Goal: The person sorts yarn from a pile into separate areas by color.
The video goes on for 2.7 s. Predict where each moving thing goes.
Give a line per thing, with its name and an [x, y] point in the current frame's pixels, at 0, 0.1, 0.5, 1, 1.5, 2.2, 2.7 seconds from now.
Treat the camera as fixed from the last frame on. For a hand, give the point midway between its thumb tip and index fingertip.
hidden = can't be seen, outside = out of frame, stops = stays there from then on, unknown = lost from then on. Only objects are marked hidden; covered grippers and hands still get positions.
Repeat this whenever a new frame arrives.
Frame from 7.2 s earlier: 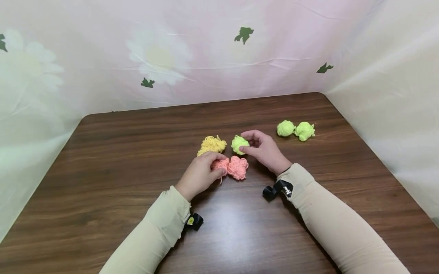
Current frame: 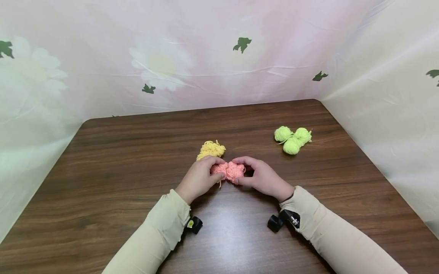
left hand: [227, 171] [228, 171] [229, 171] [225, 165] [211, 172] [209, 186] [207, 186]

